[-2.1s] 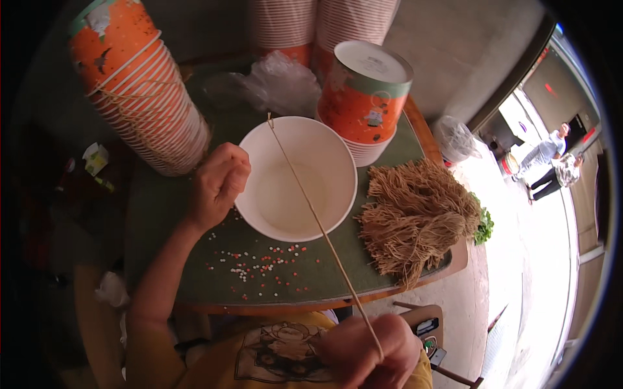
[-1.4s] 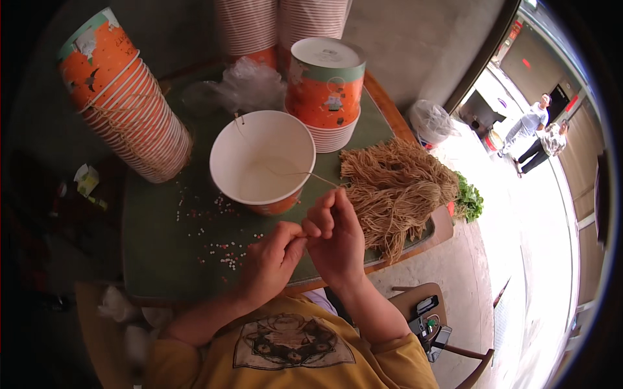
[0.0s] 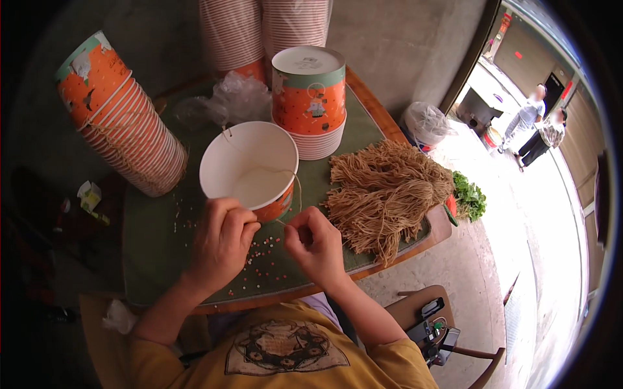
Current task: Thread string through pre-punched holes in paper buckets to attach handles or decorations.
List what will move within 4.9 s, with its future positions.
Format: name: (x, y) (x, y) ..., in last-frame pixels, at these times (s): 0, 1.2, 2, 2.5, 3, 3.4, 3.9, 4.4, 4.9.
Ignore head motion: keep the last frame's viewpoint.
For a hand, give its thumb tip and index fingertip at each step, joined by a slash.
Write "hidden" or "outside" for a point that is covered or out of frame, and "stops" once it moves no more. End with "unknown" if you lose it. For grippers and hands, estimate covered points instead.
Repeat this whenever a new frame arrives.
piece of twine: (296, 180) (293, 175) (277, 179) (293, 173) (282, 160) (290, 166) (296, 180) (292, 189) (284, 188)
left hand: (256, 226)/(251, 217) (258, 197)/(267, 187) (274, 195)/(281, 176) (282, 191)/(285, 185) (289, 188)/(293, 189) (290, 189)/(292, 194) (284, 187)/(291, 188) (280, 189)/(287, 189) (278, 196)/(288, 181)
right hand: (284, 232)/(293, 229) (277, 211)/(289, 212) (279, 189)/(280, 193) (304, 185)/(303, 176) (295, 177)/(290, 166) (303, 198)/(305, 183) (292, 206)/(294, 195) (290, 212)/(285, 198) (293, 204)/(297, 190)

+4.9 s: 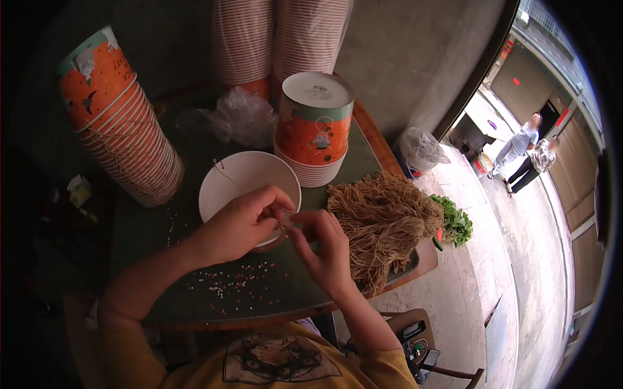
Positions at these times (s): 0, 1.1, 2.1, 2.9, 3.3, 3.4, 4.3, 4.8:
piece of twine: (284, 219) (288, 220) (291, 213) (294, 214) (293, 228) (292, 226) (266, 235) (268, 240)
left hand: (278, 226)/(288, 212) (275, 226)/(274, 220) (283, 228)/(283, 204) (284, 234)/(292, 209) (284, 231)/(286, 226) (282, 229)/(283, 224) (247, 220)/(253, 215) (260, 244)/(269, 245)
right hand: (292, 234)/(297, 222) (288, 237)/(289, 230) (295, 230)/(300, 224) (295, 231)/(297, 226) (296, 241)/(297, 239) (293, 242)/(296, 239) (262, 268)/(265, 261) (272, 281)/(265, 266)

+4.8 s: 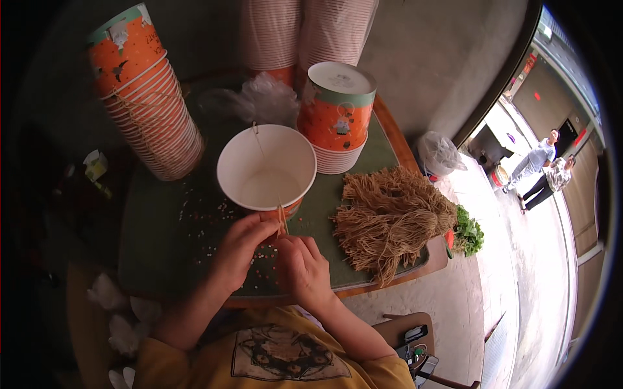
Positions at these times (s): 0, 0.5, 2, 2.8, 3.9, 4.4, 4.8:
orange paper bucket: (267, 171) (285, 166) (210, 117) outside (123, 45) (128, 51) (128, 51)
piece of twine: (281, 218) (279, 216) hidden (159, 28) (168, 65) hidden hidden
left hand: (273, 219)/(283, 222) (262, 203)/(267, 212) (192, 166)/(187, 102) unknown
right hand: (281, 259)/(276, 242) (280, 259)/(269, 248) (301, 88)/(307, 100) outside (159, 66)/(171, 51) (324, 92)/(334, 76) (325, 96)/(328, 85)

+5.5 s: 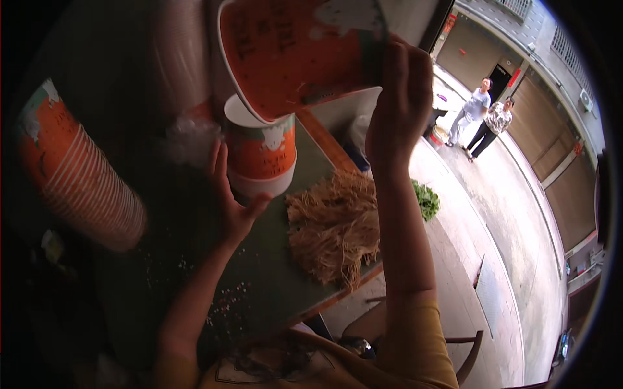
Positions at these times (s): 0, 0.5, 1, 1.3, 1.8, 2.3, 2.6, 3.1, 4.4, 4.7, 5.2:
orange paper bucket: (297, 53) (193, 218) (203, 214) stops
piece of twine: hidden hidden hidden (332, 204) (250, 305) (207, 322) (242, 304) (232, 292) (234, 252) (230, 248) (236, 245)
left hand: (272, 199)/(216, 150) (202, 260)/(205, 244) (222, 264)/(225, 240) (244, 264)/(234, 230) (224, 312)/(228, 315) (180, 328)/(178, 329) (226, 295)/(217, 296) (224, 291)/(221, 297) (223, 262)/(230, 243) (224, 255)/(231, 241) (229, 243)/(226, 246)
right hand: (379, 47)/(365, 43) (332, 203)/(332, 198) (328, 195)/(328, 194) (314, 205)/(311, 200) (268, 303)/(263, 298) (236, 322)/(226, 315) (240, 299)/(233, 273) (241, 292)/(241, 289) (238, 254)/(241, 250) (237, 251)/(240, 248) (241, 249)/(242, 246)

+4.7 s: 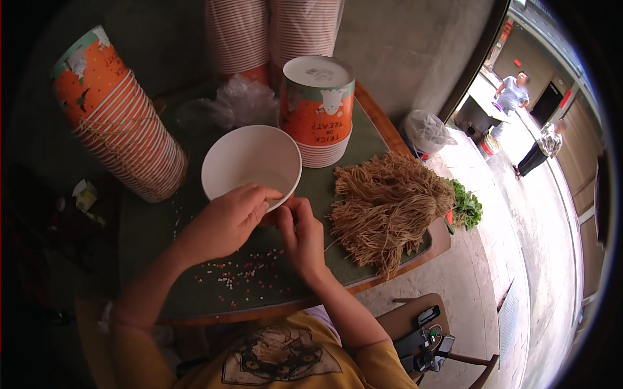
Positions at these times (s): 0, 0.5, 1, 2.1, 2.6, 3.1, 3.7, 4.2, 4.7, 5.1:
orange paper bucket: (251, 173) (250, 172) (252, 171) (244, 185) stops
piece of twine: (273, 206) (279, 204) (275, 190) (292, 191) (292, 202) (283, 207) (282, 211) (280, 218) (273, 219) (280, 213)
left hand: (265, 208)/(276, 196) (273, 201)/(269, 203) (274, 199)/(279, 182) (286, 205)/(290, 213) (287, 206)/(289, 215) (279, 207)/(286, 203) (275, 216)/(279, 204) (270, 219)/(271, 212) (268, 214)/(269, 210) (274, 212)/(277, 199)
right hand: (280, 210)/(283, 209) (284, 209)/(285, 206) (277, 192)/(277, 197) (303, 174)/(294, 175) (293, 216)/(301, 211) (283, 225)/(286, 217) (285, 219)/(295, 215) (279, 224)/(289, 219) (278, 225)/(283, 221) (287, 212)/(290, 216)

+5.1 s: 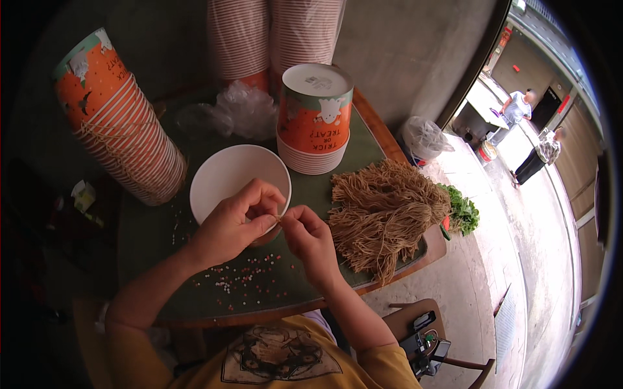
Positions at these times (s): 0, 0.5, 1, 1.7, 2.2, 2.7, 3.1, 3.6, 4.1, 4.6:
piece of twine: (278, 219) (280, 217) (282, 216) (280, 225) (275, 228) (280, 235) (307, 234) (269, 236) (276, 225) (271, 245)
left hand: (273, 218)/(276, 206) (275, 217)/(281, 199) (277, 221)/(283, 201) (271, 217)/(270, 213) (274, 216)/(271, 215) (275, 216)/(273, 214) (268, 225)/(270, 218) (264, 215)/(266, 207) (267, 215)/(266, 210) (238, 237)/(237, 230)
right hand: (286, 218)/(289, 222) (286, 225)/(289, 217) (287, 225)/(291, 218) (284, 230)/(285, 232) (273, 238)/(273, 242) (273, 240)/(277, 239) (272, 239)/(273, 240) (270, 249)/(268, 255) (277, 237)/(282, 230) (272, 266)/(267, 266)

